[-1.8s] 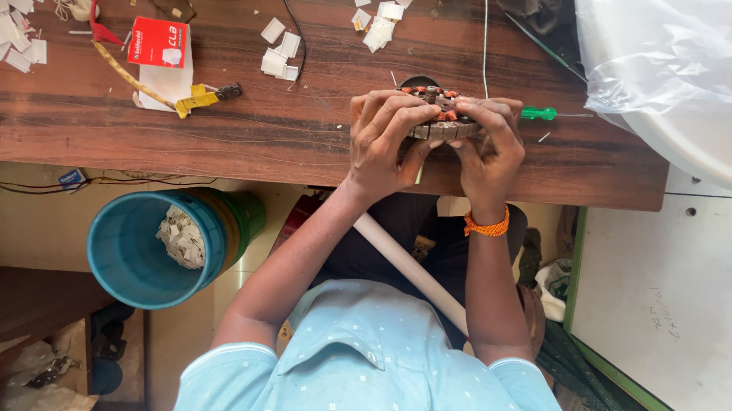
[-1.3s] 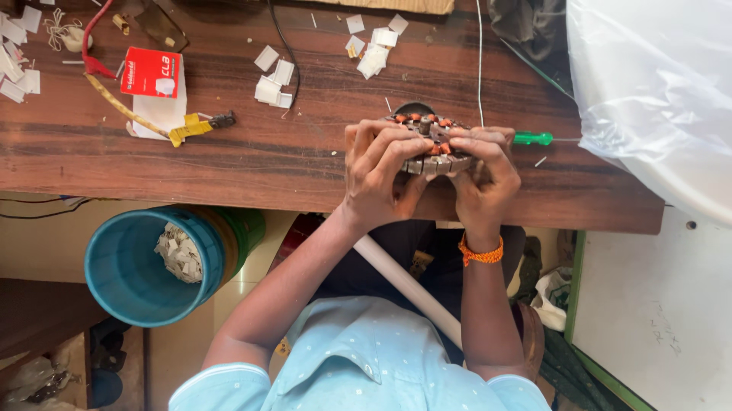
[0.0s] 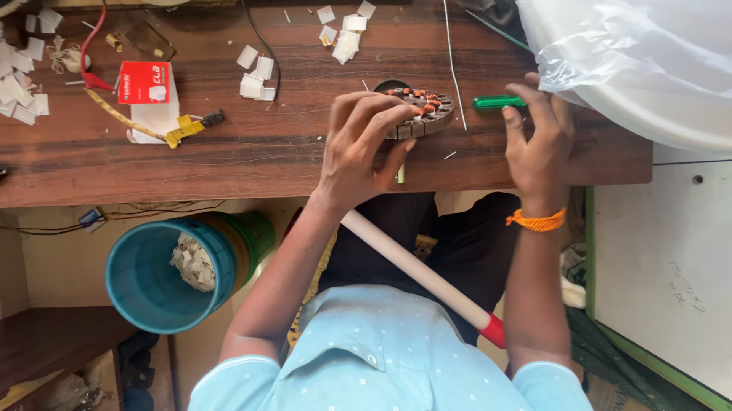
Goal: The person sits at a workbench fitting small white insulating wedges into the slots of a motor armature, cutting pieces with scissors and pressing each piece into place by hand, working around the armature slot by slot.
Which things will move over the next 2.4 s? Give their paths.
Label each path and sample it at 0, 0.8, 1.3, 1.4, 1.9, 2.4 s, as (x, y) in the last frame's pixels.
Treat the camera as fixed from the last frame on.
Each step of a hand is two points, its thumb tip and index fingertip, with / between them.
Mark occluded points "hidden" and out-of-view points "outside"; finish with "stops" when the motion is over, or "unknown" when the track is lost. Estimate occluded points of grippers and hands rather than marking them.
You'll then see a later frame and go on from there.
motor armature with copper windings: (414, 113) (409, 115) (392, 112) stops
green-handled screwdriver: (503, 103) (526, 102) (494, 104) (497, 106) stops
purple banknote with coins: hidden (304, 51) (304, 51) (304, 51) (304, 51) (320, 85)
left hand: (411, 139)/(410, 106) (409, 134)/(404, 108) (316, 150)/(312, 142) (305, 155)/(304, 148) (292, 138)/(290, 133) (319, 94)/(329, 43)
right hand: (502, 109)/(511, 83) (518, 104)/(524, 91) (493, 110)/(501, 94) (497, 106)/(505, 95) (524, 107)/(519, 103) (524, 105)/(519, 99)

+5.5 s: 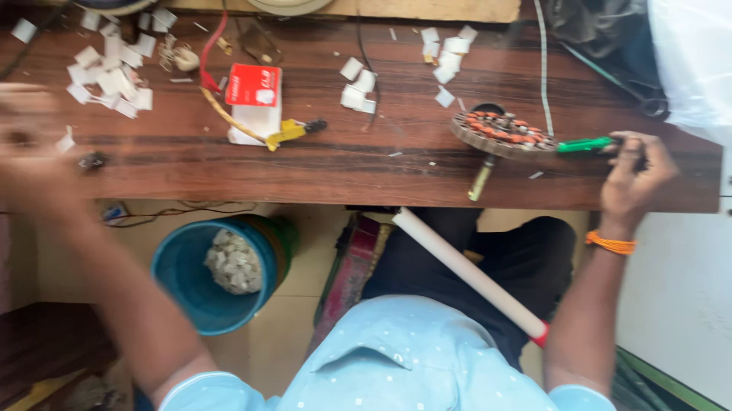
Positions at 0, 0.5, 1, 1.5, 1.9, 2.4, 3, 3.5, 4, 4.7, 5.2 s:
green-handled screwdriver: (587, 145) (603, 158) stops
small white insulating piece: (445, 98) (426, 90) (391, 148) (372, 186) (436, 210) (465, 230) (457, 228) (444, 259) (433, 288) (436, 285) (439, 282)
metal scissors: (606, 75) (606, 75) (606, 75) (688, 168) (676, 261) (489, 288) (483, 287) (684, 178) hidden hidden hidden
right hand: (634, 137)/(615, 141) (654, 111)/(664, 103) (650, 126)/(662, 115) (684, 200)/(710, 181) (610, 270)/(614, 255) (470, 349)/(450, 304) (466, 337)/(457, 320) (651, 198)/(670, 172) (580, 256)/(593, 222) (455, 307)/(459, 295) (464, 289)/(474, 288)

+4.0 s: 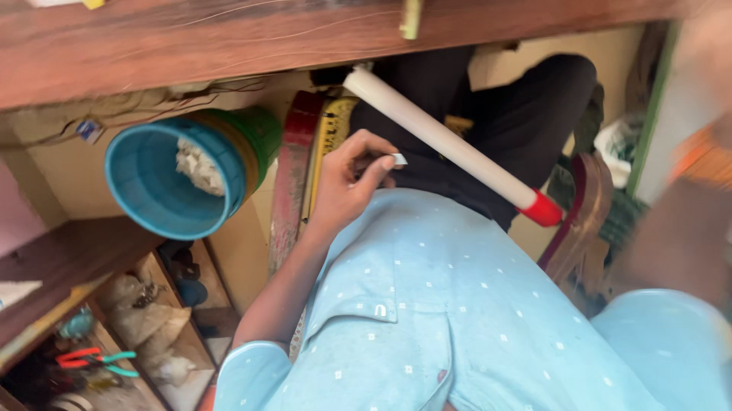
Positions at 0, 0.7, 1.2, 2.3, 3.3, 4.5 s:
small white insulating piece: (398, 160) (401, 157) (404, 155) (430, 113) (421, 137) (427, 154)
left hand: (390, 161)/(392, 159) (386, 168)/(389, 163) (398, 156)/(399, 150) (420, 121)/(424, 111) (415, 147)/(412, 147) (426, 160)/(415, 157)
right hand: (570, 92)/(597, 34) (406, 181)/(409, 166) (408, 159)/(416, 155) (427, 112)/(435, 102) (426, 133)/(433, 129) (430, 151)/(427, 153)

